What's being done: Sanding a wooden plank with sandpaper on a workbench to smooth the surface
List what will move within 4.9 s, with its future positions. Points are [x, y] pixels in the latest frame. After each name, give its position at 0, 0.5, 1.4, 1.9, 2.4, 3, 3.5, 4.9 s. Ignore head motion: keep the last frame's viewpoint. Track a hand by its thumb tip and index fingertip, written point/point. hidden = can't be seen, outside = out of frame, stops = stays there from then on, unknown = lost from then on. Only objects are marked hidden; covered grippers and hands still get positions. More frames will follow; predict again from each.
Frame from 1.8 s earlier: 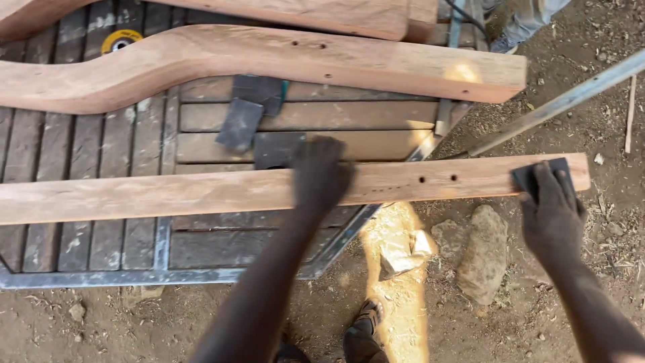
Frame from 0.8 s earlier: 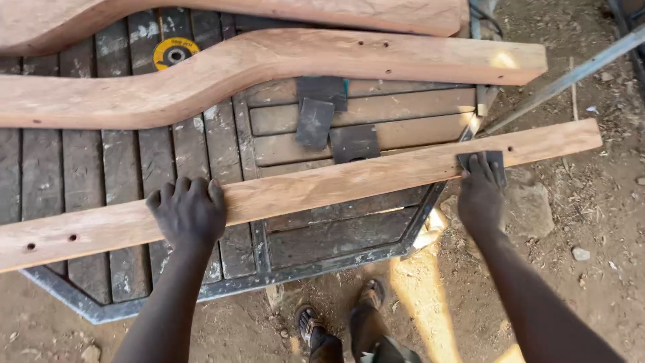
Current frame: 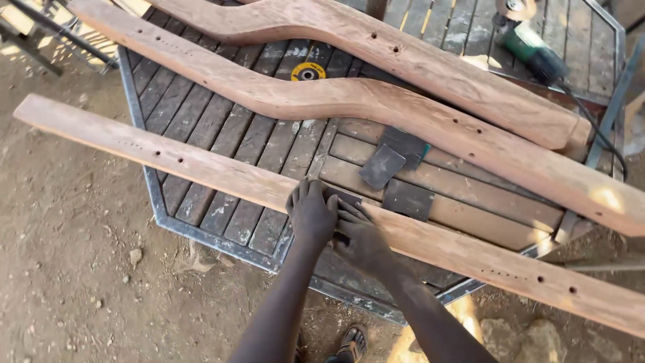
long straight wooden plank: [353, 215] [360, 219] [305, 196] [296, 197] [322, 207] [311, 201] [321, 206] [323, 206]
dark sandpaper piece: [343, 205] [344, 210] [355, 194] [322, 198] [279, 186] [261, 171] [301, 190] [291, 187]
left hand: [336, 198]/[324, 194] [330, 214]/[326, 224] [201, 142]/[175, 126] [206, 132]/[201, 141] [204, 135]/[200, 146] [203, 139]/[191, 143] [202, 141]/[195, 143] [200, 139]/[198, 144]
right hand: [329, 243]/[327, 229] [335, 217]/[340, 207] [345, 204]/[347, 186] [300, 213]/[308, 195] [258, 188]/[262, 176] [245, 168]/[252, 157] [286, 186]/[299, 165] [279, 179]/[291, 162]

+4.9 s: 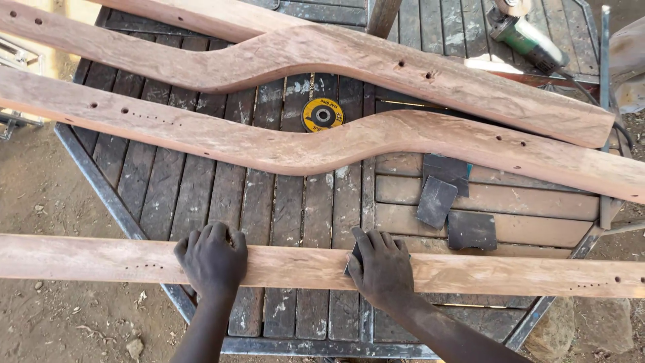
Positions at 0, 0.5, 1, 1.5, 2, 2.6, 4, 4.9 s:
long straight wooden plank: [408, 272] [414, 271] [414, 271] [419, 273] [420, 271] [422, 272] [403, 274] [404, 271]
dark sandpaper piece: [367, 262] [366, 260] [366, 260] [366, 261] [365, 260] [366, 259] [439, 264] [437, 262]
left hand: [233, 234]/[230, 238] [232, 233]/[230, 239] [230, 233]/[229, 238] [232, 234]/[229, 239] [232, 233]/[230, 239] [238, 228]/[232, 236] [95, 146]/[25, 129] [249, 242]/[239, 243]
right hand: [349, 257]/[355, 231] [348, 256]/[354, 230] [348, 257]/[353, 231] [349, 256]/[354, 231] [349, 256]/[354, 233] [353, 255]/[357, 237] [416, 242]/[422, 247] [416, 242]/[422, 248]

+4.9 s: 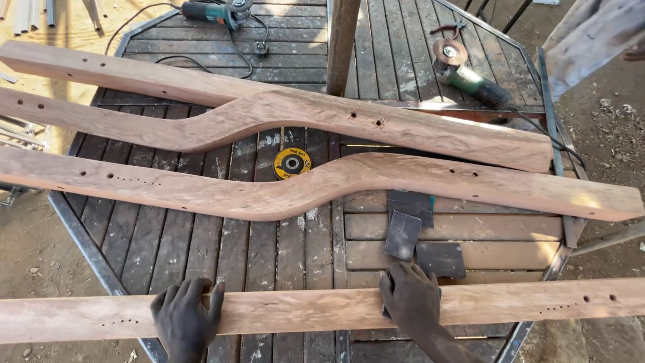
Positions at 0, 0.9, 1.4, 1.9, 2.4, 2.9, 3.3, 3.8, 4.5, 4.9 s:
long straight wooden plank: [375, 308] [380, 309] [380, 310] [380, 310] [380, 310] [373, 309] [386, 304] stops
dark sandpaper piece: [405, 296] [408, 297] [406, 296] [408, 298] [409, 297] [401, 297] [336, 297] [409, 303] [392, 294] [454, 288]
left hand: [222, 289]/[213, 290] [244, 349]/[230, 304] [293, 361]/[288, 320] outside [352, 272]/[348, 254] [238, 279]/[226, 290] [253, 267]/[243, 283] [252, 276]/[239, 291] [244, 282]/[234, 293] [245, 282]/[237, 294]
right hand: [383, 277]/[390, 282] [386, 276]/[393, 280] [386, 277]/[392, 280] [387, 273]/[393, 276] [389, 274]/[395, 279] [373, 278]/[380, 279] [311, 287]/[321, 281] [383, 267]/[386, 271] [377, 284]/[387, 284] [424, 291]/[433, 278]

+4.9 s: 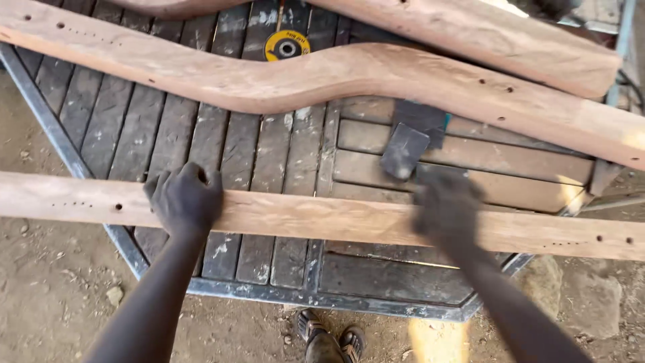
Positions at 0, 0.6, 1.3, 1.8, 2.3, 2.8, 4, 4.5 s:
long straight wooden plank: [368, 222] [364, 222] [369, 224] [365, 223] [368, 219] [358, 224] [353, 205] [350, 209]
dark sandpaper piece: [443, 210] [319, 200] [309, 197] [380, 214] [347, 204] [133, 195] [160, 214] [234, 207]
left hand: [207, 171]/[198, 183] [200, 174]/[195, 184] [205, 173]/[193, 183] [201, 173]/[196, 181] [122, 184]/[119, 186] [38, 168]/[26, 180] [77, 180]/[72, 198] [64, 179]/[71, 195]
right hand: [410, 210]/[423, 198] [295, 187]/[307, 179] [280, 186]/[291, 179] [365, 202]/[374, 201] [326, 190]/[332, 189] [113, 176]/[131, 173] [125, 209]/[138, 200] [223, 187]/[235, 180]

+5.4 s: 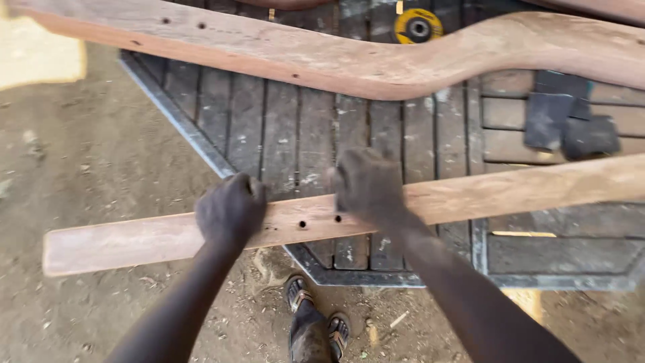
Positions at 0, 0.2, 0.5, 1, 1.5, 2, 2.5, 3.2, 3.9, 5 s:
long straight wooden plank: [539, 186] [544, 184] [526, 189] [501, 201] [340, 222] [382, 208] [364, 199] [355, 186] [378, 192] [390, 206]
dark sandpaper piece: [363, 186] [491, 173] [364, 185] [358, 177] [370, 187] [203, 213] [142, 212] [121, 216] [169, 228] [71, 268]
left hand: [259, 183]/[252, 197] [256, 181]/[256, 196] [259, 180]/[257, 195] [262, 183]/[260, 195] [113, 201]/[114, 198] [65, 205]/[115, 215] [67, 212]/[109, 225] [69, 222]/[110, 226] [95, 232]/[116, 240] [97, 228]/[104, 233]
right hand: [335, 170]/[352, 172] [459, 148]/[467, 155] [336, 167]/[350, 164] [331, 164]/[349, 170] [350, 153]/[367, 160] [186, 191]/[200, 198] [107, 195]/[129, 195] [91, 220]/[108, 210] [177, 183]/[157, 202] [40, 248]/[61, 252]

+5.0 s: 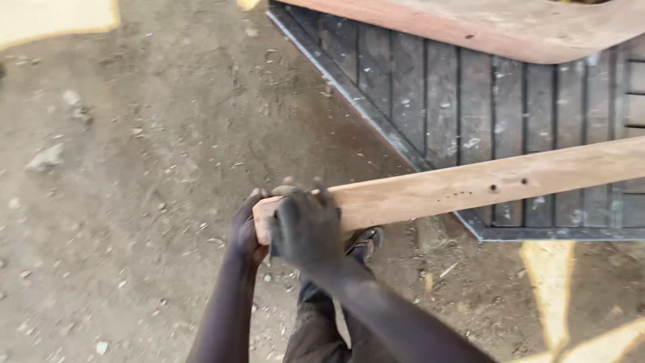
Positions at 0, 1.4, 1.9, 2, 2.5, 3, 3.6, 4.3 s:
long straight wooden plank: [625, 159] outside [617, 158] [640, 141] [598, 152] outside outside outside
dark sandpaper piece: [300, 227] [438, 181] [274, 221] [312, 209] [293, 201] [499, 164] [518, 168] [578, 144]
left hand: [254, 191]/[265, 195] [251, 192]/[261, 197] [241, 195]/[250, 198] [241, 197]/[251, 199] [250, 191]/[263, 191] [237, 184]/[271, 196] [231, 181]/[264, 199] [209, 132]/[244, 156]
right hand: [271, 209]/[283, 213] [414, 167]/[419, 163] [236, 213]/[247, 198] [291, 196]/[296, 187] [270, 185]/[277, 171] [483, 137]/[493, 137] [506, 147]/[509, 147] [554, 117]/[560, 125]

